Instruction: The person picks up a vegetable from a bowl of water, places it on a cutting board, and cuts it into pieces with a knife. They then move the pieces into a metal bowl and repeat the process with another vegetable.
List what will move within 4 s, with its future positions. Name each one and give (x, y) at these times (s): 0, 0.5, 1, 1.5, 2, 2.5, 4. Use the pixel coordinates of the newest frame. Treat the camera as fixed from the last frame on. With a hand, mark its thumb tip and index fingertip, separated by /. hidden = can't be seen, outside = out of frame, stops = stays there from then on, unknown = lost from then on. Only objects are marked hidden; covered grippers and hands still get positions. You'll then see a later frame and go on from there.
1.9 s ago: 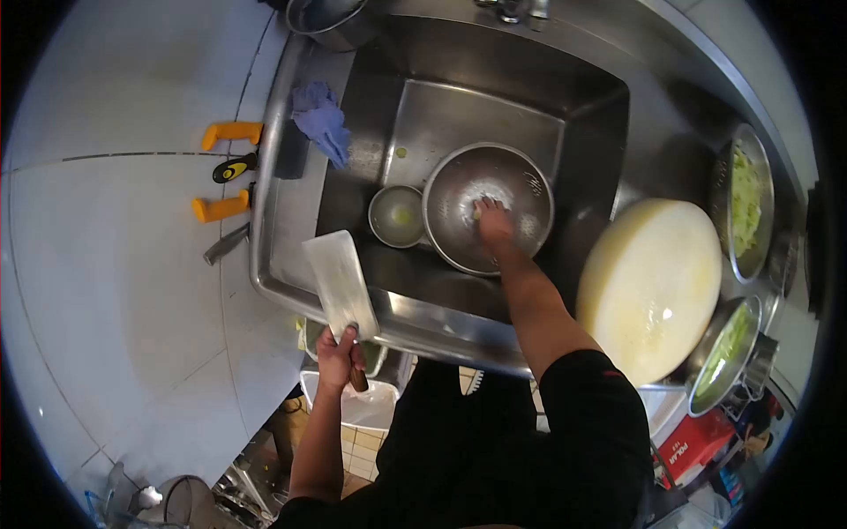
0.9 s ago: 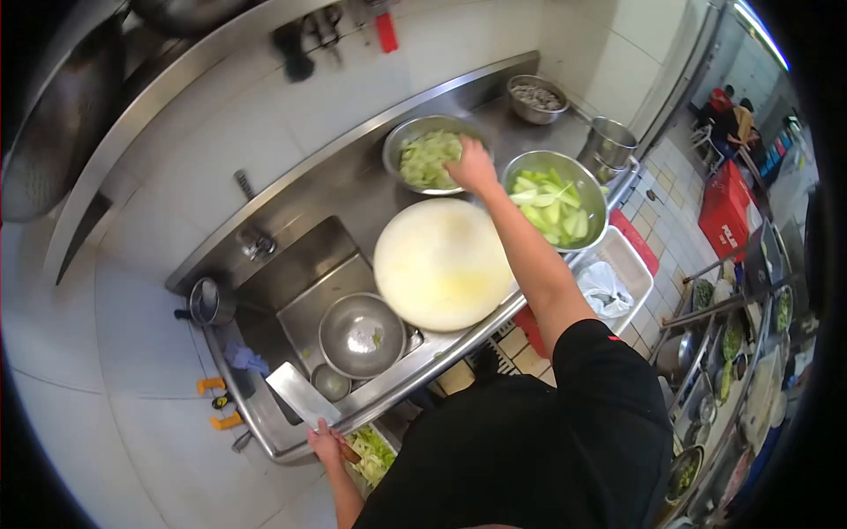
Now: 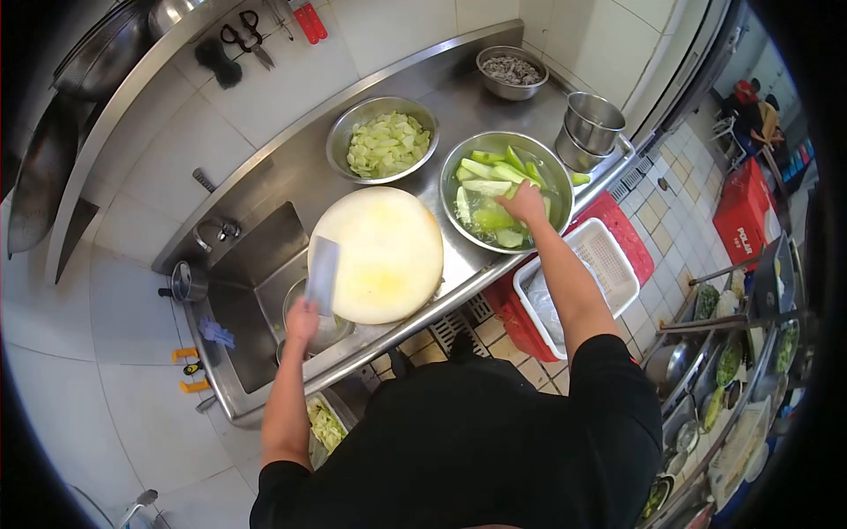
steel cleaver with wooden handle: (320, 278) (333, 274) (345, 269) (323, 285) (335, 285) (337, 284) (346, 286)
pale green peeled gourd strip: hidden (478, 178) (384, 201) (367, 265) (372, 275) stops
left hand: (314, 300)/(311, 300) (327, 305)/(323, 302) (337, 292)/(339, 289) (318, 317)/(317, 307) (329, 321)/(327, 311) (329, 322)/(326, 311) (337, 326)/(335, 315)
right hand: (502, 201)/(523, 181) (486, 195)/(497, 180) (392, 200)/(393, 189) (374, 273)/(365, 262) (374, 278)/(362, 269) (376, 278)/(366, 269) (385, 282)/(373, 272)

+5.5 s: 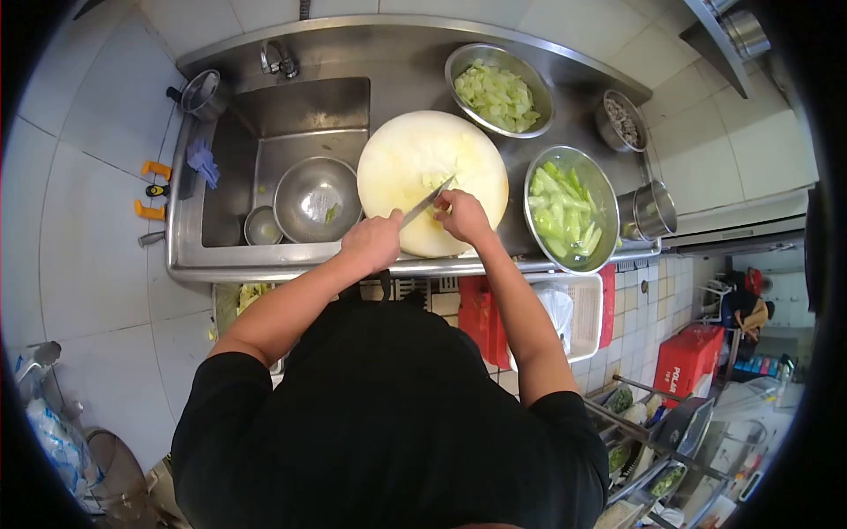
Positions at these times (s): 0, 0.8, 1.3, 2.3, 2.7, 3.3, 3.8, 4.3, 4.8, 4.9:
steel cleaver with wooden handle: (423, 204) (424, 213) (427, 215) (433, 215) (430, 221) (433, 226) (426, 233) (431, 233) (422, 219) (416, 200)
left hand: (387, 240)/(391, 226) (387, 247)/(391, 233) (389, 246)/(393, 234) (393, 251)/(395, 239) (388, 252)/(392, 239) (388, 256)/(392, 245) (388, 257)/(390, 248) (388, 264)/(387, 256) (390, 238)/(382, 233) (387, 224)/(378, 220)
right hand: (438, 218)/(441, 207) (441, 217)/(443, 213) (446, 225)/(447, 214) (446, 221)/(447, 219) (449, 226)/(449, 224) (451, 231)/(450, 229) (449, 233)/(451, 234) (450, 235)/(452, 236) (444, 224)/(444, 223) (444, 215)/(442, 215)

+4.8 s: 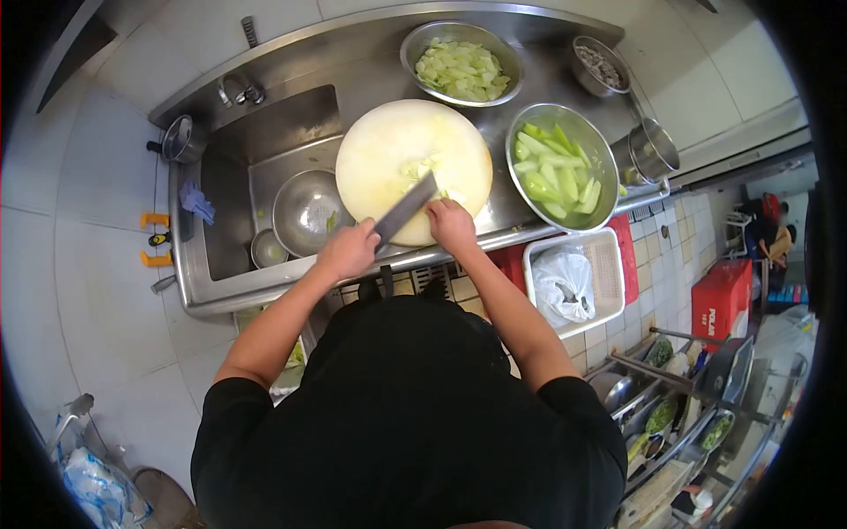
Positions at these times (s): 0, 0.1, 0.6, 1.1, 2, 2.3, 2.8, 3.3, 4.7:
steel cleaver with wooden handle: (404, 210) (393, 193) (443, 208) (380, 156) (378, 169) (383, 192) (368, 186) (385, 197) (400, 196)
green peeled gourd strip: hidden hidden hidden hidden (432, 188) (421, 200) (442, 180) (409, 201) (416, 203)
left hand: (375, 236)/(368, 233) (369, 223)/(360, 221) (416, 227)/(409, 223) (362, 185)/(353, 184) (356, 205)/(350, 197) (362, 223)/(357, 216) (343, 210)/(341, 206) (359, 229)/(356, 221) (373, 233)/(367, 226)
right hand: (430, 210)/(430, 209) (428, 201)/(427, 201) (533, 185)/(542, 168) (556, 212)/(556, 210) (438, 196)/(438, 178) (435, 212)/(422, 191) (447, 199)/(446, 169) (429, 212)/(411, 187) (425, 219)/(420, 194)

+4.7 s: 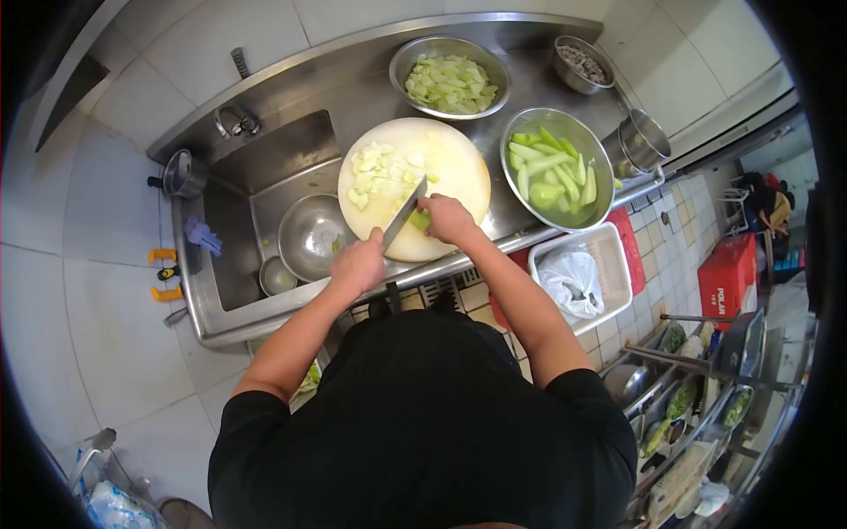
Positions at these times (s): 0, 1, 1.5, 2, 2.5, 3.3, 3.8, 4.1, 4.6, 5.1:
steel cleaver with wooden handle: (404, 214) (409, 224) (415, 221) (416, 226) (421, 225) (424, 232) (426, 232) (426, 234) stops
green peeled gourd strip: (420, 220) (425, 226) (427, 227) (431, 228) (432, 228) (437, 232) (438, 232) (439, 233) hidden hidden
left hand: (381, 253)/(374, 246) (380, 262)/(380, 249) (393, 256)/(384, 249) (396, 259)/(386, 254) (399, 256)/(389, 251) (402, 262)/(393, 257) stops
right hand: (429, 234)/(422, 211) (433, 222)/(430, 215) (434, 223)/(433, 218) (437, 220)/(434, 221) (442, 222)/(438, 222) (446, 229)/(445, 227) (450, 233)/(445, 230) (450, 235)/(446, 232) stops

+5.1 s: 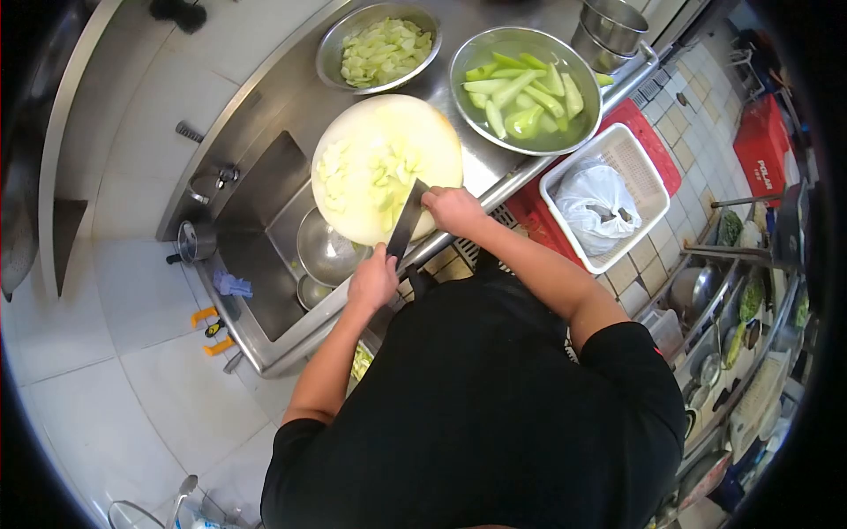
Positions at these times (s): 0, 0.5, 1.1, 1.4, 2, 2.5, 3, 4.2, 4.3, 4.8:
steel cleaver with wooden handle: (406, 221) (409, 197) (378, 184) (383, 200) (350, 197) (350, 197) (356, 195) (359, 210) stops
thick green peeled gourd chunk: (524, 122) (503, 103) (476, 82) (420, 136) (390, 209) (400, 205) (400, 205) (387, 208) (388, 210) (392, 214)
left hand: (392, 259)/(382, 257) (395, 233)/(387, 235) (369, 221)/(361, 224) (370, 231)/(367, 228) (351, 246)/(348, 228) (350, 245)/(347, 229) (356, 244)/(348, 229) (351, 249)/(346, 239) stops
right hand: (434, 209)/(431, 205) (491, 119)/(507, 108) (467, 94)/(479, 77) (417, 158)/(422, 122) (392, 232)/(380, 214) (257, 438)/(247, 418) (253, 429)/(248, 409) (398, 207)/(393, 195) stops

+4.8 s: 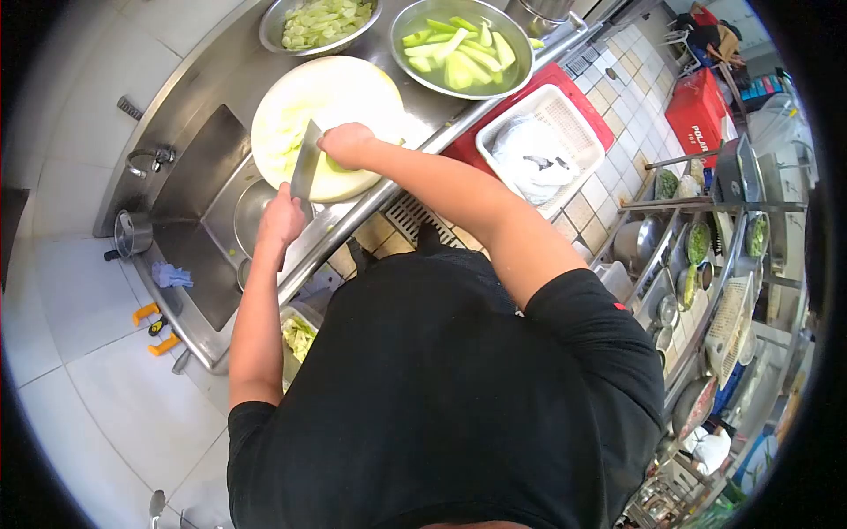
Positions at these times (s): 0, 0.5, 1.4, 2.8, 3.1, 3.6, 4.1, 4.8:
steel cleaver with wooden handle: (306, 161) (309, 162) (313, 163) (321, 160) (323, 169) (327, 169) (330, 167) (333, 162)
left hand: (297, 200)/(290, 192) (301, 201)/(294, 196) (304, 201)/(296, 198) (314, 208)/(305, 203) (316, 210)/(308, 206) (318, 209)/(309, 205) stops
right hand: (339, 152)/(332, 150) (333, 151)/(331, 152) (334, 151)/(334, 153) (343, 152)/(342, 151) (342, 152)/(341, 150) (348, 153)/(345, 151) (353, 152)/(349, 151) (357, 153)/(353, 153)

